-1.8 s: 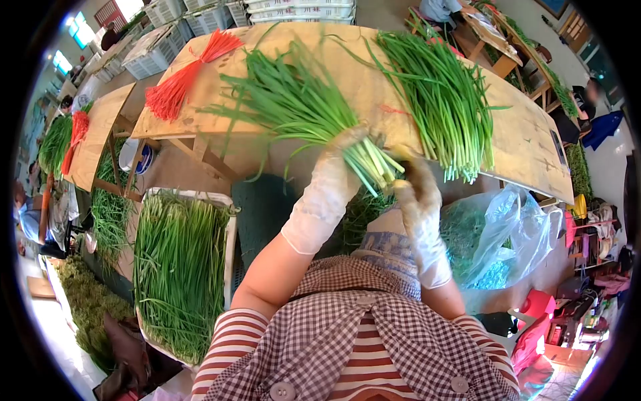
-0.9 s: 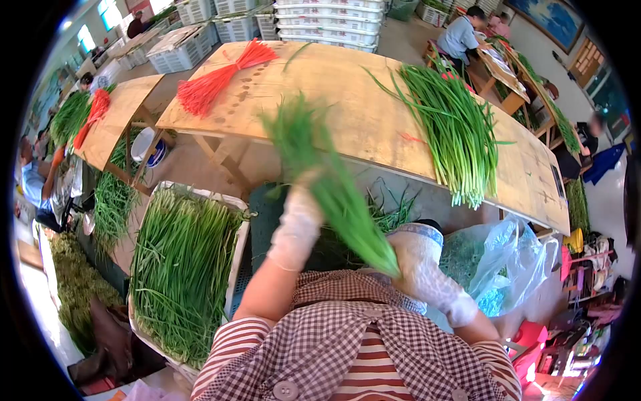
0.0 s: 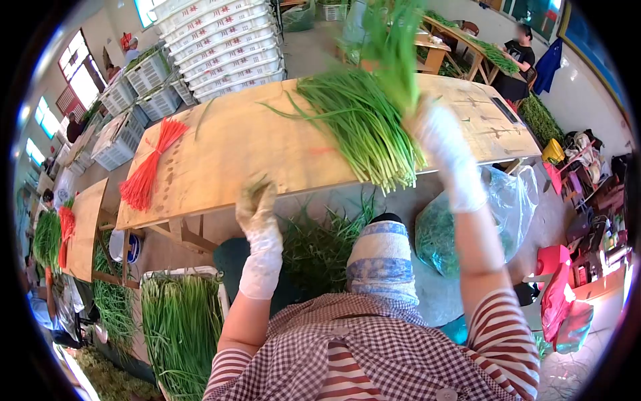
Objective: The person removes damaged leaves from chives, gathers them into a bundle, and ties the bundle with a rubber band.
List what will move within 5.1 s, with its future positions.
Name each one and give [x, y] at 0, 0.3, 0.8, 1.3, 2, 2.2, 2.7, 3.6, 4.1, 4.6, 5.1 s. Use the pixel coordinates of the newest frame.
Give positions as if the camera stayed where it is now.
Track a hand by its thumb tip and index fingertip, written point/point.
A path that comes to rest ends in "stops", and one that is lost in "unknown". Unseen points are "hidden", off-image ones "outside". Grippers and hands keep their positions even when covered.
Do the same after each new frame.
bunch of green chives: [395, 58] [384, 109] [380, 110] [365, 122] [359, 118] [359, 118] hidden hidden hidden hidden hidden
bunch of green chives: hidden hidden hidden hidden hidden hidden hidden [173, 323] [170, 324] [110, 265] [161, 291]
left hand: [274, 187]/[262, 173] [395, 131]/[401, 119] [387, 133]/[385, 120] [359, 147]/[355, 140] [383, 189]/[368, 166] [342, 225]/[325, 204] [182, 322]/[161, 318] [178, 324]/[159, 320] [159, 316]/[157, 312] [180, 349]/[180, 340] [201, 372]/[195, 363]
right hand: [407, 115]/[421, 106] [387, 152]/[396, 147] [399, 111]/[393, 123] [368, 139]/[381, 110] [383, 117]/[384, 106] [389, 116]/[383, 96] [209, 277]/[202, 256] [170, 304]/[177, 302] [168, 306]/[168, 299] [78, 235]/[82, 216] [113, 219]/[114, 216]

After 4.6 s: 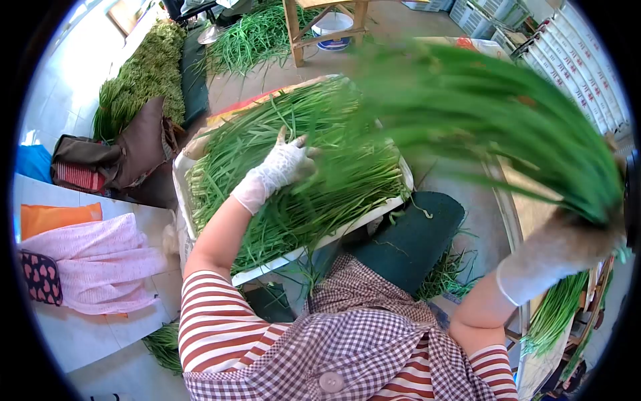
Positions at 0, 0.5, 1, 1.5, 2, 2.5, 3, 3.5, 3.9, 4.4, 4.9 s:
bunch of green chives: [501, 115] [483, 222] [547, 237] hidden [621, 184] [532, 262] [493, 255] [482, 255] [490, 261] [523, 263] [483, 235]
left hand: [296, 174]/[309, 171] [281, 218]/[293, 209] [479, 255]/[483, 255] unknown
right hand: [624, 187]/[615, 155] [604, 218]/[597, 199] [506, 280]/[524, 283] [581, 324]/[607, 295] [588, 232]/[600, 220] [524, 308]/[524, 296] [513, 318]/[517, 312] [505, 299]/[506, 295] [521, 317]/[523, 312] [512, 298]/[517, 287] [511, 318]/[515, 311]

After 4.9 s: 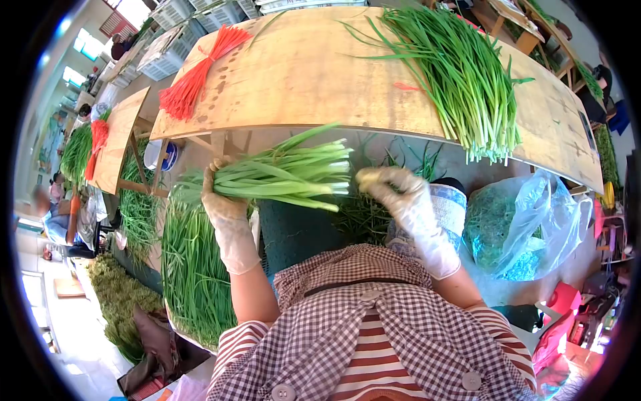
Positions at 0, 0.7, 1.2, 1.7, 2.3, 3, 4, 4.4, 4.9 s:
bunch of green chives: [268, 177] [277, 180] [231, 177] [257, 190] [263, 190] [255, 191] [247, 198] [251, 194] [248, 200]
left hand: [208, 169]/[213, 165] [222, 176]/[229, 165] [187, 193]/[192, 182] [197, 184]/[205, 175] [193, 178]/[200, 183] [183, 187]/[191, 198] [186, 190]/[190, 204] [191, 189]/[197, 203] [191, 193]/[195, 202]
right hand: [367, 190]/[362, 181] [348, 164]/[347, 152] [435, 176]/[435, 166] [359, 161]/[345, 145] [332, 187]/[326, 177] [363, 175]/[357, 165] [398, 186]/[391, 191] [347, 190]/[342, 189] [344, 194]/[346, 186]

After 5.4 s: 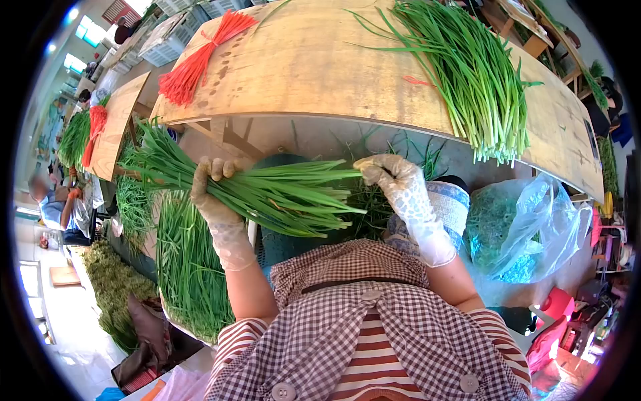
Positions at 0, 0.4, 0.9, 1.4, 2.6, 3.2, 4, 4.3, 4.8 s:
bunch of green chives: [252, 191] [206, 201] [275, 149] [293, 147] [279, 165] [277, 167] [268, 175] [232, 175] [253, 179]
left hand: [200, 163]/[206, 170] [149, 204]/[155, 214] [318, 176]/[314, 170] [342, 162]/[326, 157] [204, 142]/[207, 132] [214, 152]/[225, 139] [201, 158]/[214, 148] [155, 178]/[164, 179] [178, 167]/[188, 174]
right hand: [369, 169]/[363, 165] [409, 178]/[396, 177] [370, 190]/[347, 184] [366, 173]/[360, 164] [374, 190]/[369, 169] [341, 176]/[346, 155] [353, 189]/[352, 173] [419, 168]/[419, 159] [334, 197]/[333, 187]

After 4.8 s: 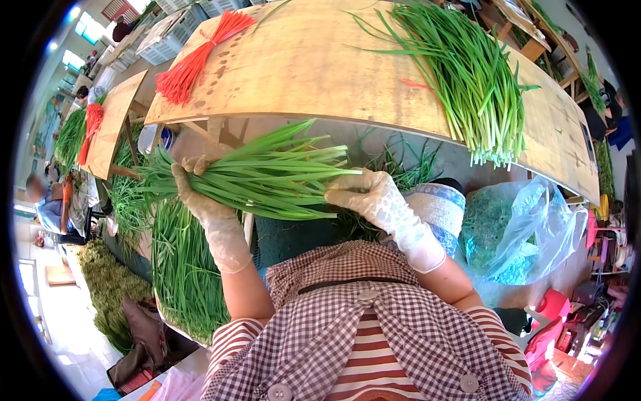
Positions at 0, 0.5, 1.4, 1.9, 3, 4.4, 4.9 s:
bunch of green chives: [250, 179] [252, 181] [248, 187] [248, 187] [235, 188] [260, 190] [242, 193]
left hand: [175, 167]/[185, 174] [176, 163]/[189, 169] [165, 181]/[179, 199] [176, 173]/[187, 187] [164, 177]/[171, 191] [183, 164]/[193, 182] [158, 173]/[169, 187]
right hand: [332, 199]/[330, 188] [400, 185]/[384, 182] [357, 181]/[349, 177] [370, 164]/[366, 160] [373, 182]/[373, 181] [345, 159]/[345, 153] [380, 164]/[373, 154]

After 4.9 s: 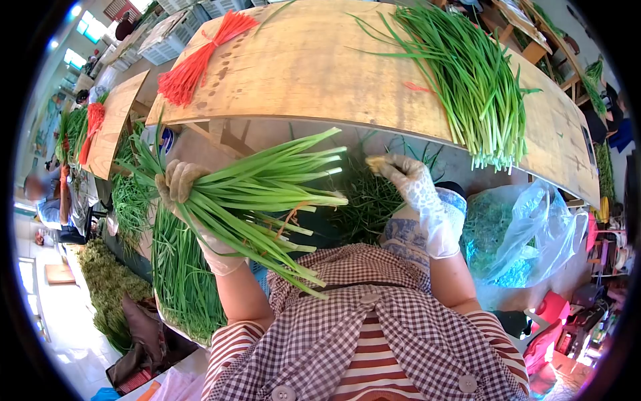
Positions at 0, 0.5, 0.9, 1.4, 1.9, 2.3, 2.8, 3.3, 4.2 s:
bunch of green chives: [243, 195] [248, 194] [251, 186] [229, 186] [228, 188] [233, 179] [240, 186] [238, 186] [276, 37]
left hand: [160, 174]/[170, 189] [172, 170]/[182, 184] [179, 157]/[187, 166] [162, 179]/[169, 182] [159, 183]/[166, 190] [168, 171]/[177, 177] [171, 174]/[179, 176] [174, 164]/[182, 165] outside
right hand: [382, 168]/[374, 157] [342, 171]/[342, 161] [343, 185]/[333, 173] [366, 176]/[366, 159] [401, 159]/[397, 156] [357, 191]/[339, 177] [488, 149]/[476, 149] [348, 197]/[353, 171] [315, 87]/[314, 87]

